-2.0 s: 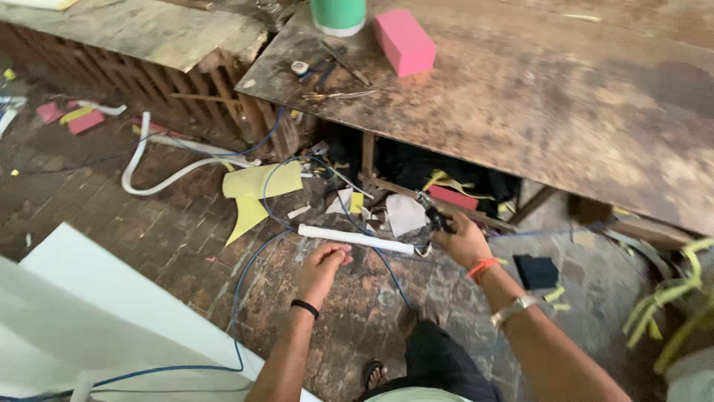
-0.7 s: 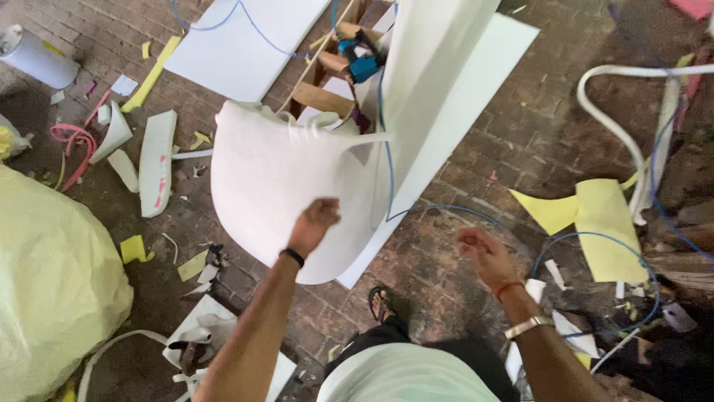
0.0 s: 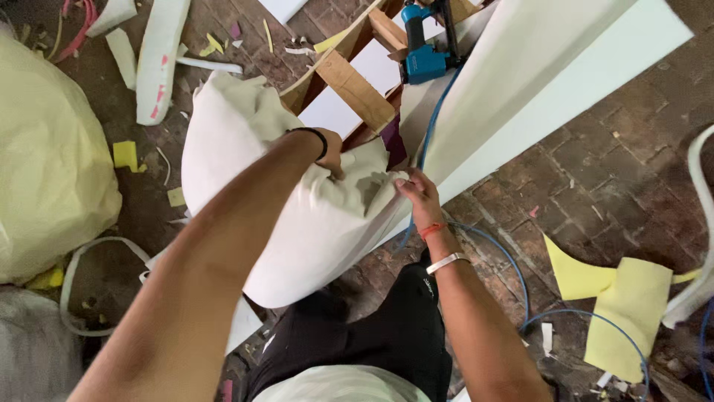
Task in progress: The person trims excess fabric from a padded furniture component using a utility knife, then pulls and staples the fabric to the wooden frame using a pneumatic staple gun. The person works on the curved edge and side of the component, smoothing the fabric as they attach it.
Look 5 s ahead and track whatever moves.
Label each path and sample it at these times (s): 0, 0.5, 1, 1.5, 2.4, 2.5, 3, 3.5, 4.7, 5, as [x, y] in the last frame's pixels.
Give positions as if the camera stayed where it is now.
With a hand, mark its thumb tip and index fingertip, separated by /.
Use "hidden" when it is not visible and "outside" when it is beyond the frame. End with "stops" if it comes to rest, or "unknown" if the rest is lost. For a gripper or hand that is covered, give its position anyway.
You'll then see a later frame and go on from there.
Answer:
cream upholstery fabric: [312, 218] [294, 189] [295, 202] [288, 209] [286, 218] [287, 219] [279, 220] [280, 213] [289, 213] [287, 212]
left hand: [340, 175]/[331, 151] [284, 112]/[284, 89] [365, 170]/[355, 167] [365, 140]/[377, 155] [334, 166]/[343, 170] [345, 177]/[331, 177] [330, 182]/[330, 163] [332, 181]/[324, 166] [337, 180]/[323, 167] [338, 182]/[329, 170]
right hand: [400, 181]/[399, 170] [360, 158]/[361, 157] [384, 146]/[387, 140] [384, 159]/[378, 162] [343, 168]/[346, 166] [347, 179]/[346, 171] [341, 176]/[349, 175] [316, 187]/[324, 177] [379, 216]/[403, 198] [373, 209]/[392, 195]

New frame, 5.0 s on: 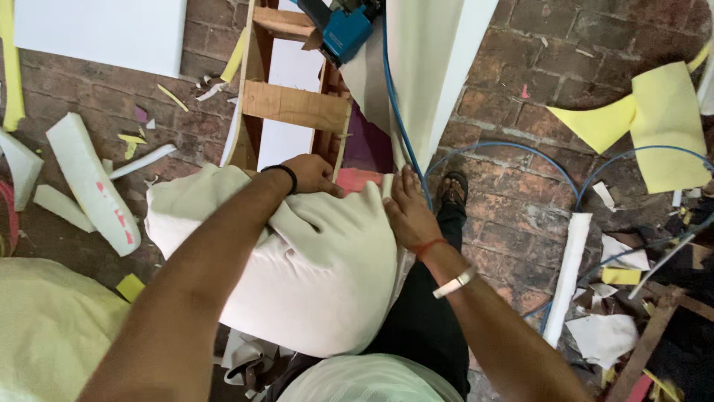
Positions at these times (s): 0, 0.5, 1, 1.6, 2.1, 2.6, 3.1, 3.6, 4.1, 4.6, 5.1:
cream upholstery fabric: [310, 251] [312, 256] [305, 258] [305, 246] [300, 253] [297, 252] [294, 244] [290, 250] [309, 239] [321, 242] [290, 251]
left hand: [340, 198]/[322, 191] [386, 197]/[378, 196] [357, 189]/[353, 182] [340, 152]/[338, 143] [303, 198]/[285, 186] [289, 163]/[265, 150] [288, 134]/[291, 153] [298, 172]/[293, 174] [330, 106]/[315, 104] [322, 166]/[313, 153] [224, 179]/[213, 169]
right hand: [389, 201]/[396, 175] [384, 200]/[389, 170] [367, 215]/[360, 195] [375, 215]/[365, 193] [357, 212]/[364, 185] unknown

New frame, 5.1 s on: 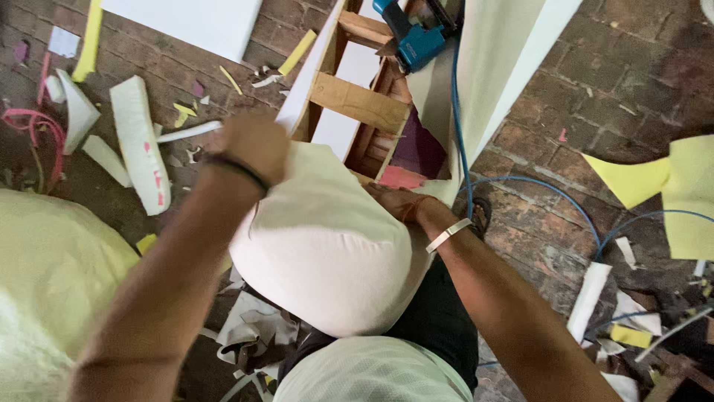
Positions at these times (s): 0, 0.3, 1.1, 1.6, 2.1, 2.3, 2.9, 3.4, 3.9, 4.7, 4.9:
cream upholstery fabric: [324, 232] [334, 243] [333, 251] [337, 254] [358, 246] [353, 252] [362, 254] [357, 259] [359, 256] [353, 259] [352, 261]
teal pneumatic staple gun: [417, 31] [417, 31] [417, 31] [417, 31] [414, 29] [415, 35] [433, 123] [436, 156] [501, 176] [401, 172] [399, 168]
left hand: [286, 152]/[277, 142] [374, 186]/[365, 175] [362, 192]/[350, 182] [358, 188]/[338, 178] [361, 190]/[351, 179] [363, 194]/[348, 184] [358, 185]/[349, 182] [363, 187]/[354, 183] [368, 188]/[357, 179] [361, 174]/[355, 169] [354, 177]/[354, 178]
right hand: [359, 202]/[358, 186] [363, 197]/[363, 185] [373, 192]/[369, 185] [362, 189]/[368, 184] [422, 28]/[389, 32] [416, 34]/[387, 39] [463, 143]/[468, 117] [448, 183]/[467, 178] [517, 210]/[512, 192] [406, 190]/[424, 193] [401, 188]/[421, 190]

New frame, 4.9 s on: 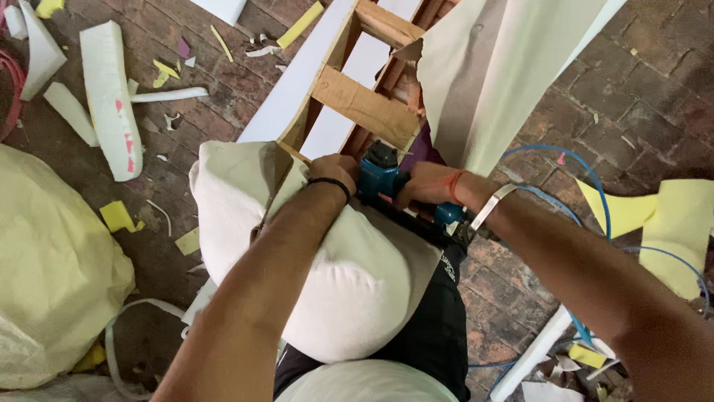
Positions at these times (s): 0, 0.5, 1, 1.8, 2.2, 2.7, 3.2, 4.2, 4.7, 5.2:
cream upholstery fabric: [335, 268] [340, 260] [311, 251] [314, 247] [315, 243] [300, 261] [333, 234] [318, 237] [315, 231] [305, 237]
teal pneumatic staple gun: [402, 192] [439, 120] stops
left hand: [347, 180]/[347, 180] [359, 192]/[341, 174] [286, 209]/[280, 172] [343, 190]/[357, 158] [323, 170]/[321, 164] [224, 234]/[226, 236] [374, 111]/[369, 99] [289, 84]/[273, 76] [261, 105]/[258, 89] [221, 120]/[221, 124]
right hand: [398, 208]/[419, 212] [430, 160]/[419, 115] [391, 258]/[395, 219] [380, 243]/[381, 213] [412, 226]/[384, 206] [348, 289]/[349, 223] [372, 206]/[367, 204] [365, 143]/[338, 149] [330, 124]/[305, 135] [260, 170]/[279, 154]

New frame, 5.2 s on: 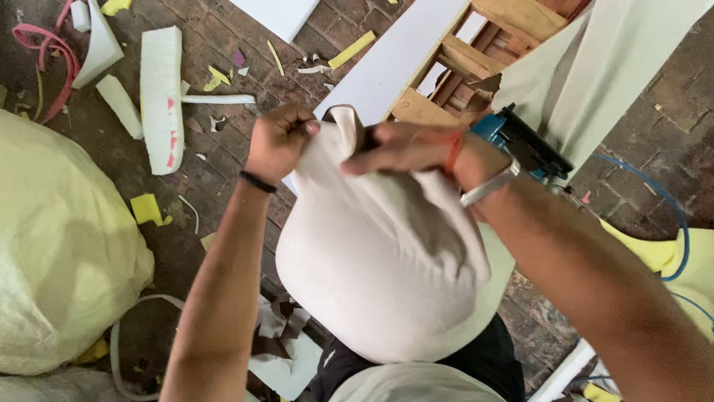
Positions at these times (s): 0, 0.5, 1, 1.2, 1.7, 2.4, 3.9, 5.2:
cream upholstery fabric: [379, 240] [371, 258] [390, 249] [396, 248] [388, 255] [386, 262] [390, 255] [375, 258]
left hand: [312, 125]/[313, 128] [333, 172]/[338, 174] [312, 139]/[319, 140] [313, 144]/[318, 144] [317, 143]/[323, 147] [449, 238]/[467, 234] [428, 204]/[427, 201] [417, 204]/[416, 199]
right hand: [358, 172]/[366, 161] [300, 137]/[323, 150] [335, 127]/[352, 132] [372, 127]/[375, 135] [410, 130]/[414, 133] [392, 128]/[395, 124] [453, 221]/[430, 219] [422, 194]/[410, 206]

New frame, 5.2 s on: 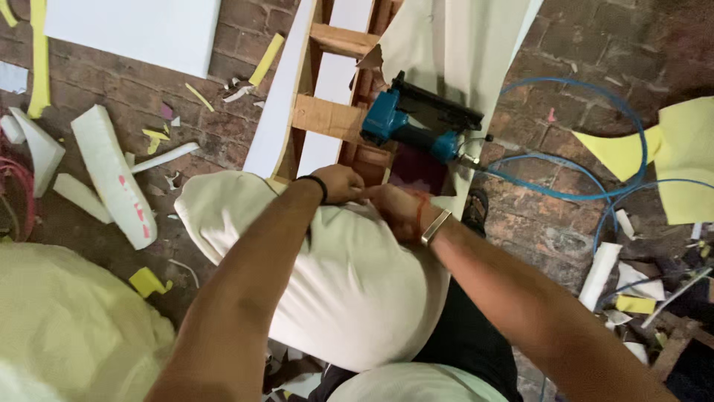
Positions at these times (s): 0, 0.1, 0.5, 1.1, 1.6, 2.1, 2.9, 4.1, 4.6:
left hand: [364, 199]/[364, 192] [361, 207]/[358, 198] [362, 214]/[356, 201] [367, 211]/[361, 198] [363, 153]/[357, 145] [354, 142]/[350, 136] [363, 205]/[356, 194] [353, 184]/[358, 173] [361, 202]/[357, 193]
right hand: [359, 191]/[356, 204] [372, 197]/[367, 198] [369, 240]/[358, 222] [402, 150]/[406, 135] [392, 254]/[397, 252] [395, 265]/[401, 257] [398, 231]/[387, 222] [350, 186]/[342, 197] [377, 203]/[376, 198]

